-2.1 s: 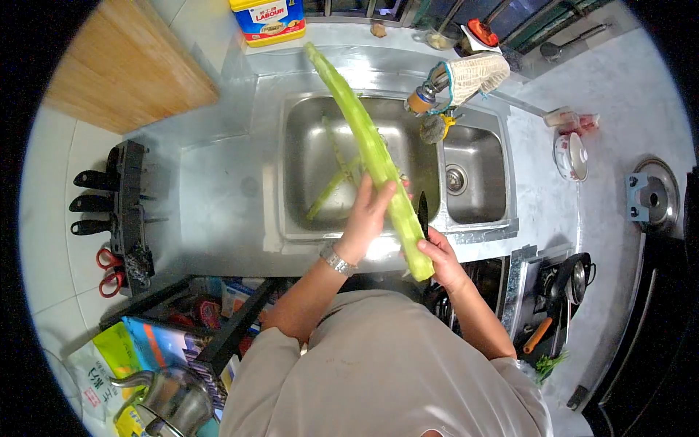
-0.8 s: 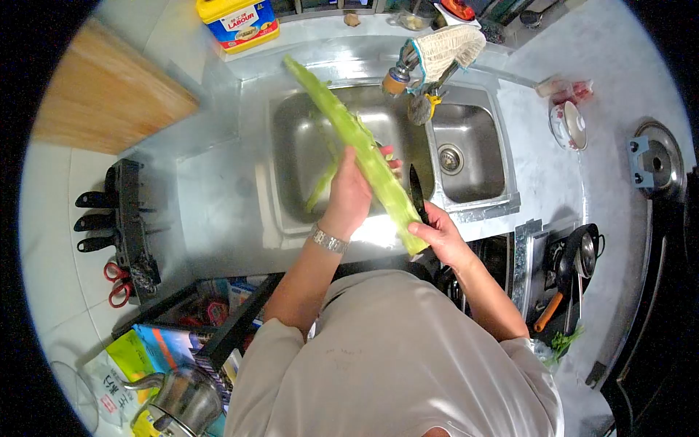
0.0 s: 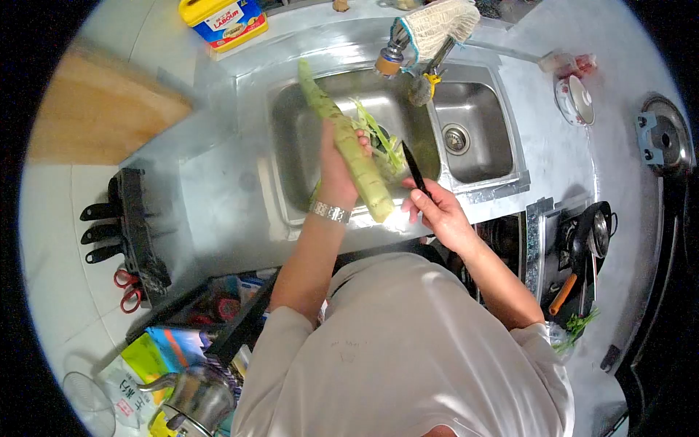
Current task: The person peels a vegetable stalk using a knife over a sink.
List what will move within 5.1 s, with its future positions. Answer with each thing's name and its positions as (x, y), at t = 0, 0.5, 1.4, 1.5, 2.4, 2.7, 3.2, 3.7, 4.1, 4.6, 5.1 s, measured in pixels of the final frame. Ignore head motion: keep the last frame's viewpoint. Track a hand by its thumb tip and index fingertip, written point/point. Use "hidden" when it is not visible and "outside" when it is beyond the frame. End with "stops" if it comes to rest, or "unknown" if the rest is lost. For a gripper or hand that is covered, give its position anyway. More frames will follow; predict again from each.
black paring knife: (419, 181) (407, 182) (408, 199) (408, 199) (398, 187) (392, 181) (391, 189) (377, 175) (379, 172) (377, 167) (372, 170)
left hand: (325, 119)/(349, 127) (336, 117)/(361, 124) (335, 110)/(362, 124) (335, 111)/(362, 124) (339, 114)/(347, 120) (334, 115)/(344, 121) (331, 115)/(349, 124) (331, 116)/(352, 125) (330, 118)/(351, 126) (323, 119)/(343, 127) (320, 123)/(342, 130)
right hand: (412, 192)/(401, 182) (400, 198)/(394, 177) (433, 213)/(426, 188) (433, 214)/(426, 189) (425, 195)/(418, 178) (412, 201)/(401, 180) (417, 193)/(413, 184) (401, 188)/(401, 180) (399, 181)/(397, 172) (389, 187)/(387, 173) (392, 180)/(392, 173)

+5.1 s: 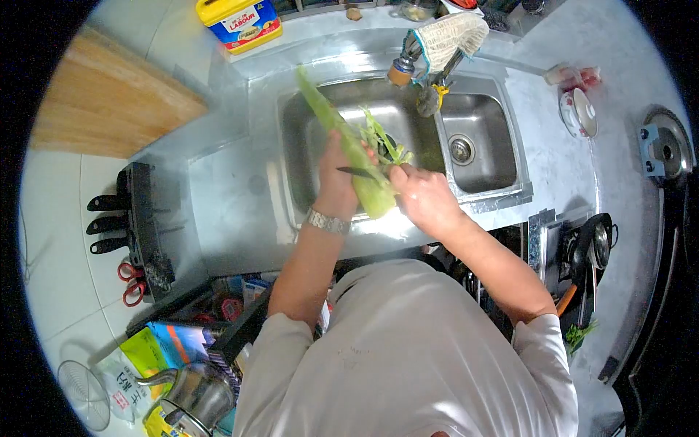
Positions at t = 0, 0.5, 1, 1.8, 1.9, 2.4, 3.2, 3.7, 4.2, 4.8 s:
black paring knife: (381, 177) (382, 180) (407, 121) (376, 197) (375, 208) (382, 225) (381, 221) (383, 220) (379, 209) (384, 206)
left hand: (332, 129)/(354, 137) (328, 130)/(351, 136) (338, 136)/(357, 146) (328, 143)/(350, 146) (330, 141)/(353, 141) stops
right hand: (401, 187)/(401, 180) (393, 193)/(384, 164) (408, 142)/(407, 123) (397, 202)/(398, 198) (397, 212)/(397, 205) (408, 230)/(405, 220) (408, 226)/(405, 216) (411, 228)/(408, 217) (408, 217)/(404, 206) (413, 216)/(404, 201)

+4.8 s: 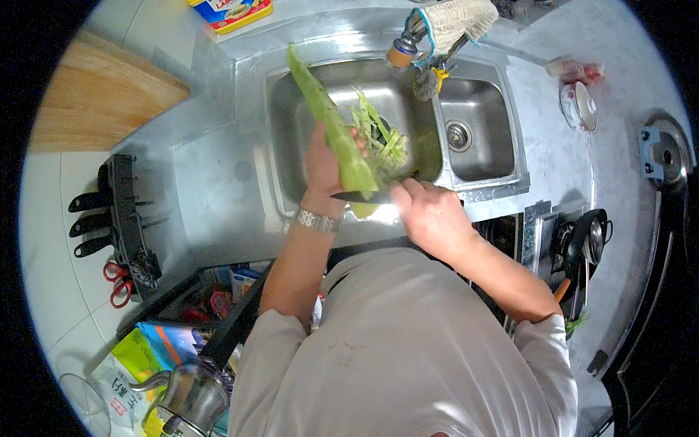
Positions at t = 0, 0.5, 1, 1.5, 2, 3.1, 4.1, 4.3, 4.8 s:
black paring knife: (380, 198) (379, 200) (374, 192) (375, 198) (378, 196) (380, 201) (376, 182) (376, 179) (372, 167)
right hand: (412, 208)/(402, 193) (410, 212)/(406, 201) (404, 201)/(399, 188) (404, 204)/(397, 191) (407, 204)/(399, 191) (407, 206)/(406, 201) (403, 190)/(400, 182) (404, 189)/(402, 181) (395, 185)/(394, 176)

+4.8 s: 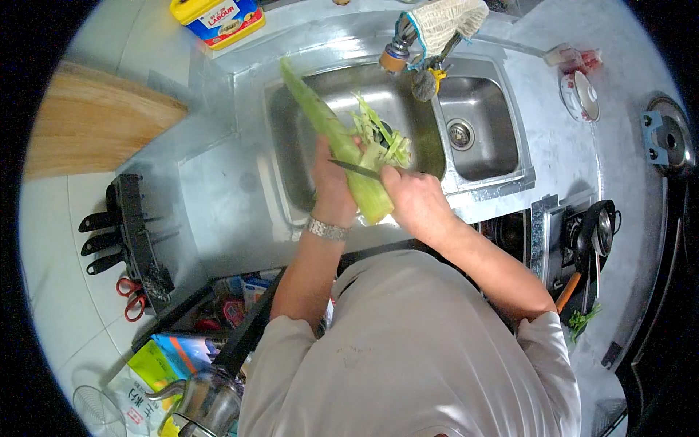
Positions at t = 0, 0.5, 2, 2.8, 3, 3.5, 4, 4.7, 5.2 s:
black paring knife: (372, 175) (375, 192) (371, 177) (368, 174) (365, 171) (359, 157) (370, 163) (387, 172) (376, 186)
left hand: (323, 134)/(347, 130) (322, 133)/(346, 131) (323, 134)/(345, 130) (322, 135)/(345, 130) (324, 135)/(347, 129) (321, 134)/(347, 130) (319, 140)/(347, 138) (328, 142)/(353, 148) (332, 142)/(354, 143)
right hand: (396, 191)/(395, 182) (404, 197)/(399, 189) (396, 185)/(392, 177) (393, 181)/(390, 173) (390, 178)/(382, 163) (382, 169)/(377, 153) (378, 154)/(363, 124) (397, 178)/(402, 170) (400, 192)/(395, 185)

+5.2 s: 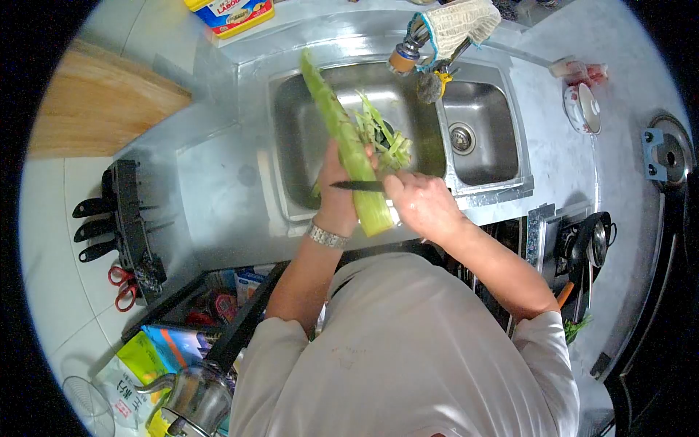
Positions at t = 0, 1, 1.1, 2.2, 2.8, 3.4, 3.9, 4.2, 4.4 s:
long green celtuce stalk: (348, 143) (351, 141) (351, 140) (338, 138) stops
black paring knife: (378, 186) (371, 159) (370, 158) (408, 143) (400, 164) (372, 190) (365, 178) (362, 167) (361, 161)
left hand: (336, 138)/(358, 141) (334, 140)/(360, 141) (335, 138)/(361, 140) (329, 145)/(354, 150) (327, 153)/(358, 156) (306, 161)/(347, 152) (296, 161)/(346, 149) (301, 159)/(355, 157) (302, 158)/(353, 160)
right hand: (402, 193)/(398, 186) (386, 168)/(385, 157) (385, 169)/(381, 150) (404, 149)/(411, 151) (396, 175)/(398, 175) (389, 192)/(390, 188) (385, 185)/(385, 179) (375, 177)/(382, 171) (376, 172)/(381, 166)

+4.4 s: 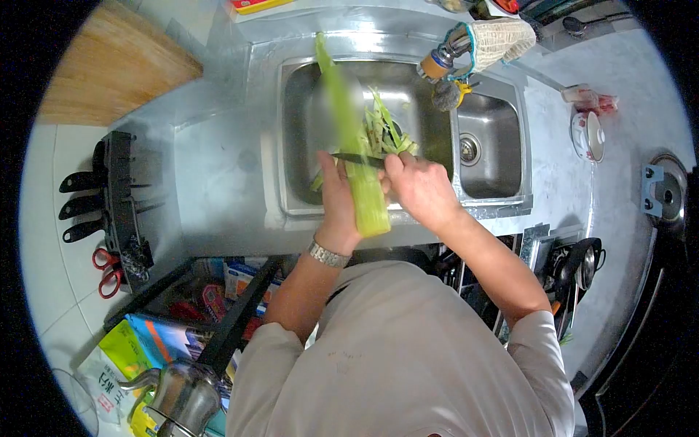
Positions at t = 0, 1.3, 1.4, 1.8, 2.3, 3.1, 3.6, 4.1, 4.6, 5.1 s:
long green celtuce stalk: (352, 134) (359, 140) (358, 139) (354, 138) (354, 140) (372, 152) (361, 149) (362, 149) (360, 151) (365, 155)
black paring knife: (378, 163) (374, 132) (373, 132) (367, 129) (361, 118) (371, 89) (415, 136) (379, 140) (382, 178) (380, 165)
left hand: (315, 152)/(370, 161) (345, 151)/(381, 165) (344, 150)/(380, 164) (339, 151)/(374, 160) (342, 154)/(373, 167) (361, 172)/(396, 188) (353, 175)/(382, 188) (380, 189)/(358, 158) (384, 196)/(379, 186) (387, 201)/(382, 185)
right hand: (391, 176)/(398, 171) (390, 150)/(392, 140) (388, 150)/(390, 140) (382, 147)/(385, 136) (378, 131)/(379, 124) (383, 107)/(387, 100) (409, 145)/(415, 147) (368, 147)/(368, 152) (401, 187)/(405, 179) (399, 174)/(400, 168)

